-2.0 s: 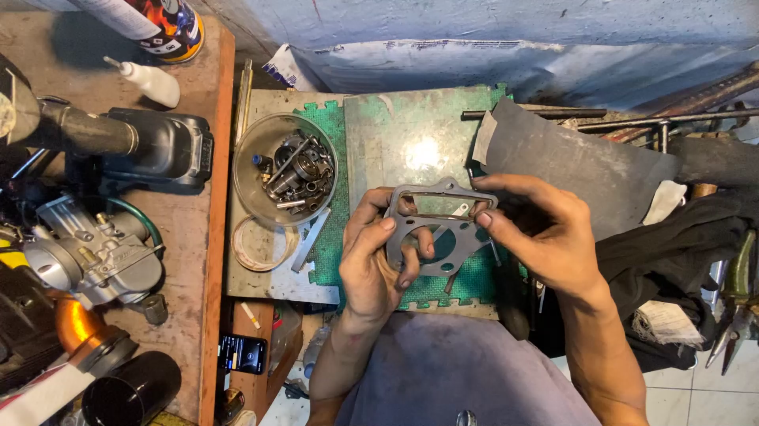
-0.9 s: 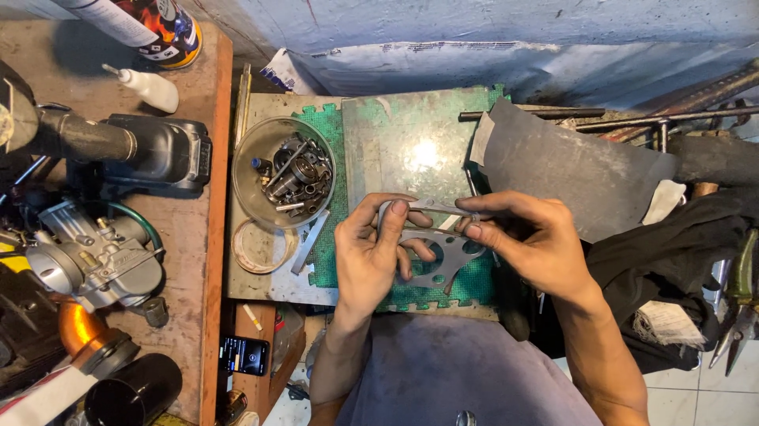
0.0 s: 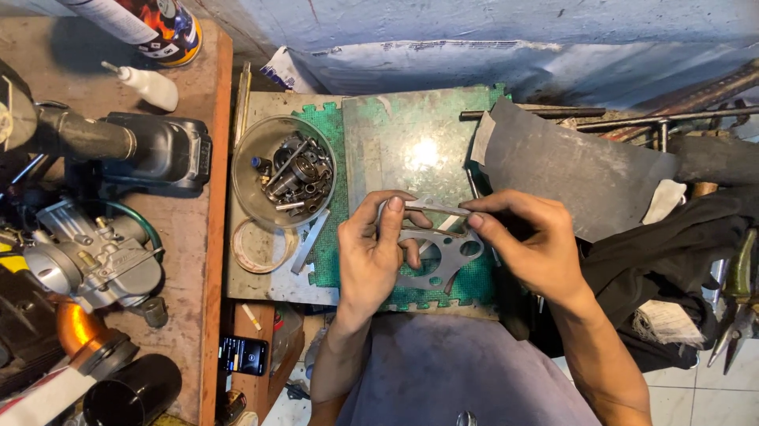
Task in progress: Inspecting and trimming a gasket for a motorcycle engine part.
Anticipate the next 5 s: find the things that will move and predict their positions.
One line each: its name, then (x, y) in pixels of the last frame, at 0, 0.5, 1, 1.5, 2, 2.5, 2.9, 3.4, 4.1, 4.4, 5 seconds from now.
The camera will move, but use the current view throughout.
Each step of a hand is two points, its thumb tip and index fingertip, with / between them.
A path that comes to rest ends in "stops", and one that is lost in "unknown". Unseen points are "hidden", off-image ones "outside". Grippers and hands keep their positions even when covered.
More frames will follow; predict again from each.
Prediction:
thin dark rectangular rubber seal: (427, 220) (428, 222) (423, 217) (425, 224) (425, 224) (429, 223) (432, 222) (432, 224) (430, 224) (435, 220) (444, 212)
left hand: (397, 203)/(414, 200) (388, 199)/(408, 196) (389, 206)/(405, 197) (391, 210)/(408, 201) (396, 210)/(414, 202) (390, 222)/(409, 200) (401, 215)/(407, 205) (408, 222)/(405, 215) (414, 221)/(414, 205) (436, 237)/(438, 224) (419, 236)/(425, 204)
right hand: (474, 218)/(470, 206) (485, 228)/(468, 204) (468, 224)/(471, 217) (473, 234)/(472, 225) (471, 227)/(474, 210) (473, 225)/(476, 208) (472, 220)/(476, 209) (476, 225)/(477, 212) (477, 223)/(475, 209) (468, 241)/(472, 227) (480, 214)/(481, 208)

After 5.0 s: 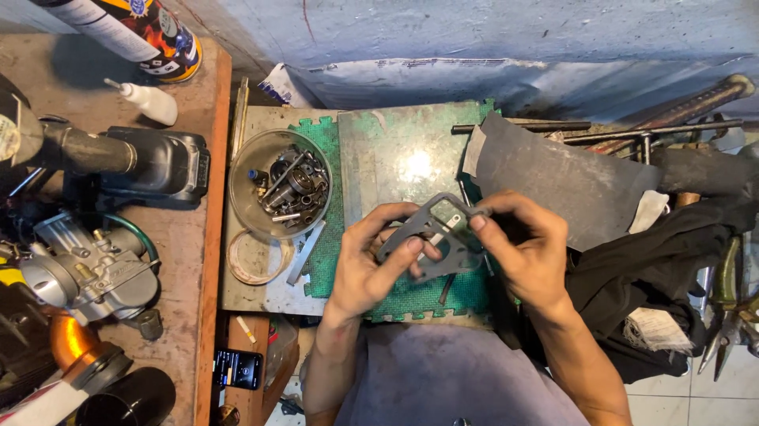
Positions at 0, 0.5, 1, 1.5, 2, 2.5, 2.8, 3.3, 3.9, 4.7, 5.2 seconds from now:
silver metal cylinder gasket: (434, 240) (423, 241) (420, 244) (418, 244) (421, 247) (424, 219) (426, 220) (419, 221) (418, 235) (418, 234) (421, 246)
thin dark rectangular rubber seal: (441, 220) (433, 222) (434, 222) (434, 233) (444, 240) (455, 214) (462, 214) (453, 218) (452, 231) (452, 230) (455, 244)
left hand: (417, 243)/(423, 212) (410, 222)/(431, 202) (417, 218)/(427, 210) (424, 218)/(430, 208) (434, 214)/(435, 204) (370, 187)/(393, 199) (395, 212)/(392, 187) (432, 226)/(415, 196) (429, 250)/(408, 230) (429, 248)/(412, 229) (429, 258)/(413, 236)
right hand: (475, 222)/(477, 216) (458, 229)/(457, 223) (460, 231)/(459, 231) (450, 236)/(447, 221) (459, 235)/(458, 225) (474, 215)/(474, 204) (483, 214)/(482, 201) (474, 222)/(472, 207) (473, 231)/(473, 216) (472, 229)/(472, 214) (478, 247)/(461, 226)

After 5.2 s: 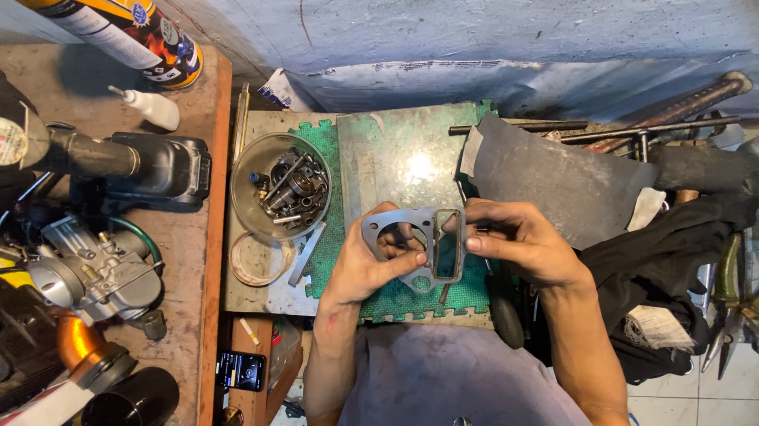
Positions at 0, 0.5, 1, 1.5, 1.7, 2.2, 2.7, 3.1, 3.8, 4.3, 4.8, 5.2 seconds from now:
silver metal cylinder gasket: (414, 246) (416, 252) (421, 221) (415, 210) (411, 205) (412, 205) (390, 185) (408, 212) (413, 206) stops
thin dark rectangular rubber seal: (447, 244) (449, 252) (453, 217) (449, 200) (443, 193) (441, 195) (458, 199) (438, 203) (437, 263) (436, 263) (438, 257) (448, 264)
left hand: (423, 258)/(407, 237) (423, 269)/(408, 244) (431, 248)/(405, 197) (425, 234)/(389, 190) (422, 231)/(383, 186) (423, 231)/(376, 180) (401, 203)/(355, 169) (400, 223)/(365, 183) (434, 264)/(440, 250) (438, 262)/(434, 252) (414, 249)/(422, 251) (424, 254)/(425, 257)
right hand: (470, 247)/(453, 226) (477, 255)/(463, 223) (476, 216)/(490, 182) (465, 225)/(472, 177) (454, 233)/(463, 182) (457, 243)/(461, 173) (457, 227)/(460, 194) (471, 233)/(469, 213) (479, 254)/(479, 245) (459, 260)/(460, 247) (474, 255)/(470, 246) (484, 244)/(482, 236)

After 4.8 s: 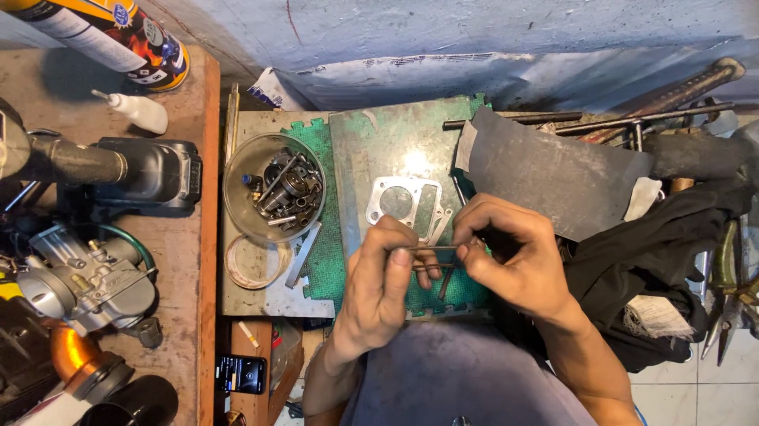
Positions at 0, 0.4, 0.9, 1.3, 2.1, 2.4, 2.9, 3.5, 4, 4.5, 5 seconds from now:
thin dark rectangular rubber seal: (429, 257) (439, 263) (435, 264) (445, 270) (432, 283) (423, 278) (429, 264) (426, 249) (436, 254) (446, 255) (422, 232)
left hand: (404, 249)/(412, 250) (414, 254)/(416, 257) (423, 269)/(426, 257) (413, 268)/(413, 261) (437, 267)/(440, 248) (424, 257)/(429, 246) (427, 253)/(430, 235) (439, 258)/(426, 237) (431, 256)/(427, 242) (443, 260)/(436, 247) (412, 238)/(419, 218)
right hand: (466, 253)/(461, 244) (476, 241)/(473, 233) (447, 271)/(451, 258) (497, 253)/(489, 244) (454, 279)/(452, 267) (482, 265)/(481, 262) (447, 260)/(441, 252) (457, 243)/(453, 236) (446, 264)/(448, 249) (452, 260)/(456, 250) (480, 228)/(483, 228)

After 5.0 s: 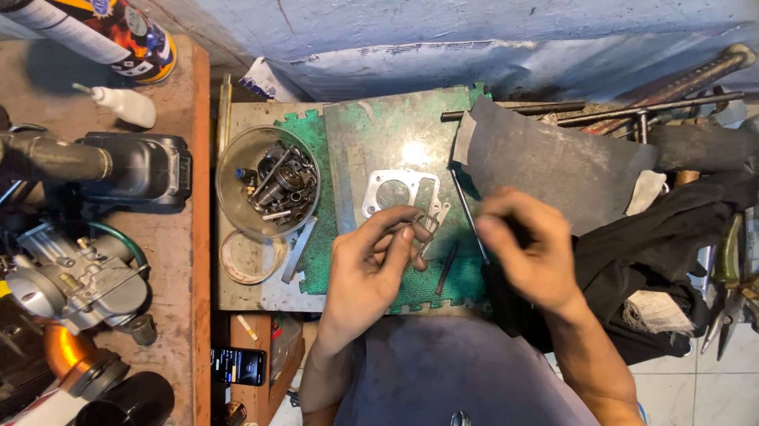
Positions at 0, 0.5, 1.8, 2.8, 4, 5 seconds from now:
thin dark rectangular rubber seal: (421, 227) (441, 226) (458, 225) (443, 234) (435, 235) (442, 258)
left hand: (411, 233)/(419, 213) (418, 242)/(422, 218) (406, 246)/(398, 217) (407, 234)/(410, 223) (429, 243)/(422, 228) (438, 265)/(434, 252)
right hand: (481, 224)/(484, 223) (475, 216)/(476, 226) (472, 237)/(488, 200) (459, 236)/(460, 227) (444, 235)/(449, 220) (448, 262)/(454, 249)

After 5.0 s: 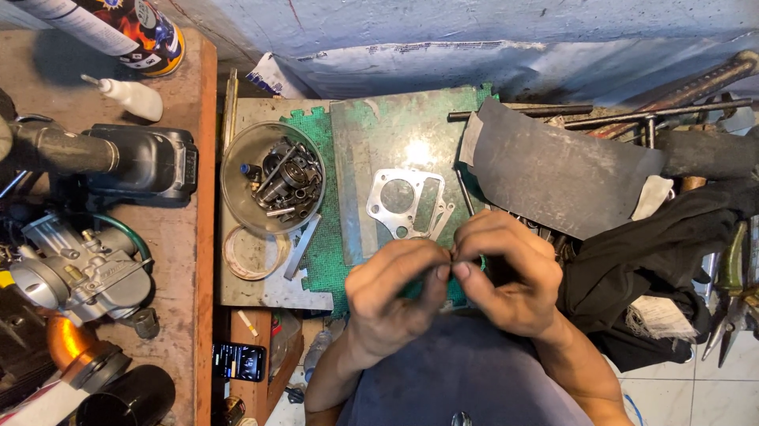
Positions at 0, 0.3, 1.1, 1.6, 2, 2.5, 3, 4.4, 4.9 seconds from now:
thin dark rectangular rubber seal: (451, 258) (447, 244) (449, 241) (434, 253) (448, 244) (441, 262) (461, 220) (403, 211) (384, 205)
left hand: (447, 264)/(442, 251) (442, 251)/(441, 236) (445, 253)/(439, 235) (421, 241)/(424, 231) (432, 256)/(427, 250) (429, 243)/(425, 247) (439, 252)/(435, 245) (419, 234)/(408, 211) (396, 227)/(388, 204)
right hand: (456, 262)/(462, 250) (458, 248)/(461, 234) (463, 235)/(452, 229) (459, 230)/(458, 218) (463, 215)/(459, 211) (444, 244)/(441, 240) (488, 193)/(484, 191) (432, 249)/(437, 247) (454, 247)/(460, 258)

